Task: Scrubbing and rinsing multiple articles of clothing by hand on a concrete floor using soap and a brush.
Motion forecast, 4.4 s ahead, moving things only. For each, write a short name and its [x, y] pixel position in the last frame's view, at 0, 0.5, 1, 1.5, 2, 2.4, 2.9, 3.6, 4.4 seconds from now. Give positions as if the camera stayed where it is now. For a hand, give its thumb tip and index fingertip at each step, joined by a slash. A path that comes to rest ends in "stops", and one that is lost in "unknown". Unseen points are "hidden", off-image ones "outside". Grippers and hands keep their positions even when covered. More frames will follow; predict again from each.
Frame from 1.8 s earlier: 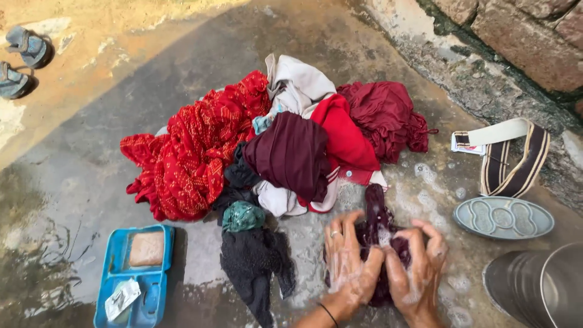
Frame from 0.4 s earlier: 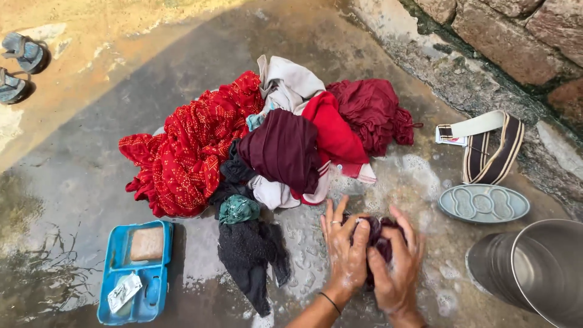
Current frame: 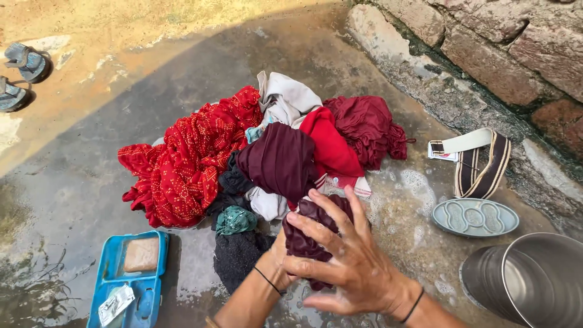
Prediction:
maroon garment with white patterned patch: [315, 233] [466, 225] [392, 255] [227, 114] [244, 103] stops
striped fabric belt with buckle: [477, 162] [477, 162] [477, 162] [477, 162] [477, 162] [389, 165] [371, 236] [347, 204] [390, 217]
left hand: [310, 203]/[347, 198] [434, 182]/[423, 182] [413, 234]/[402, 207] [297, 134]/[300, 113] [297, 166]/[299, 145] [321, 228]/[328, 197] [336, 261]/[323, 244] [307, 249]/[313, 239] [320, 267]/[336, 245]
right hand: [302, 285]/[302, 249] [432, 238]/[430, 210] [421, 202]/[400, 197] [333, 120]/[313, 114] [420, 151]/[438, 127] [355, 206]/[354, 185] [380, 237]/[363, 210] [325, 222]/[328, 203] [430, 199]/[470, 176]

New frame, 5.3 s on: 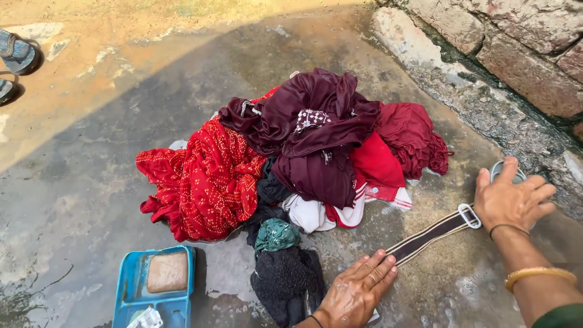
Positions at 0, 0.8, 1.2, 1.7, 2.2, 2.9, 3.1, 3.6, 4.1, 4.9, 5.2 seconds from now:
striped fabric belt with buckle: [432, 234] [434, 215] [456, 213] [472, 205] [456, 213] [470, 208] [450, 219] [444, 215] [437, 220] [439, 237] [437, 234]
light blue oval scrub brush: [508, 184] [454, 198] [414, 234] [465, 202] [414, 249] [424, 256] [498, 203] [423, 248] [438, 265] [498, 192] [497, 182]
left hand: [377, 290]/[392, 268] [383, 259]/[398, 241] [379, 273]/[393, 251] [411, 256]/[393, 235] [377, 296]/[382, 279] [392, 287]/[389, 275] [395, 291]/[389, 280] [392, 304]/[388, 286] [385, 290]/[389, 282] [385, 321]/[409, 277] [378, 298]/[392, 279]
right hand: [458, 180]/[477, 165] [434, 191]/[453, 173] [409, 204]/[422, 183] [432, 188]/[450, 168] [395, 224]/[409, 203] [408, 214]/[425, 212] [444, 183]/[461, 186] [407, 211]/[426, 210] [400, 235]/[425, 229] [454, 175]/[483, 172] [461, 169]/[495, 165]

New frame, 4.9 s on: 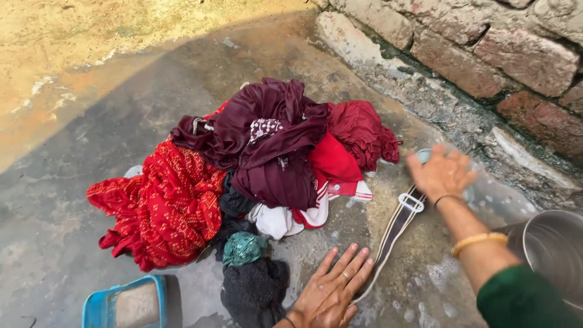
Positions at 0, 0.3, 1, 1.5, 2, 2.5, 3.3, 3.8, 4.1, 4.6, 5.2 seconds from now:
striped fabric belt with buckle: [398, 224] [396, 223] [368, 229] [387, 194] [376, 207] [383, 202] [380, 195] [415, 169] [395, 203] [378, 217] [372, 214]
light blue oval scrub brush: [442, 176] [440, 167] [385, 190] [371, 237] [417, 187] [420, 169] [373, 215] [417, 191] [408, 216] [413, 195] [413, 194]
left hand: [353, 314]/[369, 268] [344, 294]/[356, 273] [334, 281]/[324, 250] [340, 286]/[337, 259] [330, 277]/[334, 264] [343, 278]/[334, 261] [322, 282]/[328, 272] [316, 279]/[329, 271] [347, 263]/[348, 240] [347, 275]/[342, 261] [345, 274]/[341, 258]
right hand: [399, 166]/[422, 160] [405, 159]/[433, 152] [364, 191]/[390, 173] [340, 223]/[349, 201] [369, 183]/[387, 171] [395, 167]/[417, 147] [346, 215]/[357, 191] [377, 176]/[393, 175] [376, 200]/[390, 194] [363, 189]/[375, 186] [369, 193]/[375, 187]

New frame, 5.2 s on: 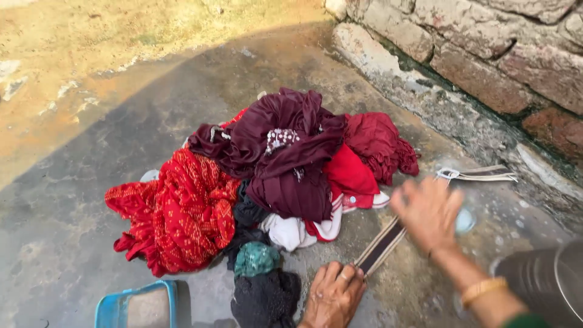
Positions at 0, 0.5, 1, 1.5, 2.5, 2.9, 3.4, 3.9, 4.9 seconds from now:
striped fabric belt with buckle: [395, 230] [403, 221] [415, 204] [405, 245] [407, 248] [398, 252] [406, 243] [398, 239] [410, 227]
light blue oval scrub brush: [439, 211] [453, 189] [442, 255] [438, 278] [467, 205] [450, 210] [425, 245] [462, 193] [410, 241]
left hand: [364, 291]/[361, 274] [363, 287]/[361, 271] [381, 276]/[374, 255] [362, 324]/[368, 298] [388, 326]/[382, 273] [388, 318]/[383, 269] [376, 296]/[378, 274] [369, 291]/[373, 274] [369, 286]/[374, 271]
right hand: [392, 208]/[399, 201] [401, 185]/[415, 187] [405, 211]/[422, 214] [401, 250]/[424, 232] [424, 189]/[442, 187] [415, 186]/[435, 185] [387, 215]/[402, 206] [420, 169]/[442, 168] [373, 219]/[392, 209]

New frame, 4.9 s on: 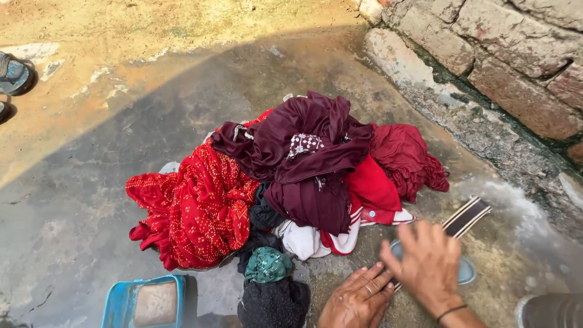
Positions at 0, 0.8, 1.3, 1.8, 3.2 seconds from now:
striped fabric belt with buckle: [430, 246] [411, 257] [439, 268] [367, 267] [328, 287]
light blue oval scrub brush: [432, 262] [448, 244] [479, 303] outside outside
red garment with white striped trim: [373, 190] [373, 190] [373, 190] [373, 190] [466, 233]
left hand: [383, 303]/[389, 287] [387, 305]/[385, 291] [389, 308]/[385, 285] [319, 282]/[337, 260] [457, 273]/[438, 219]
right hand: [391, 234]/[412, 225] [402, 216]/[421, 212] [401, 267]/[422, 257] [420, 292]/[432, 277] [465, 284]/[477, 262]

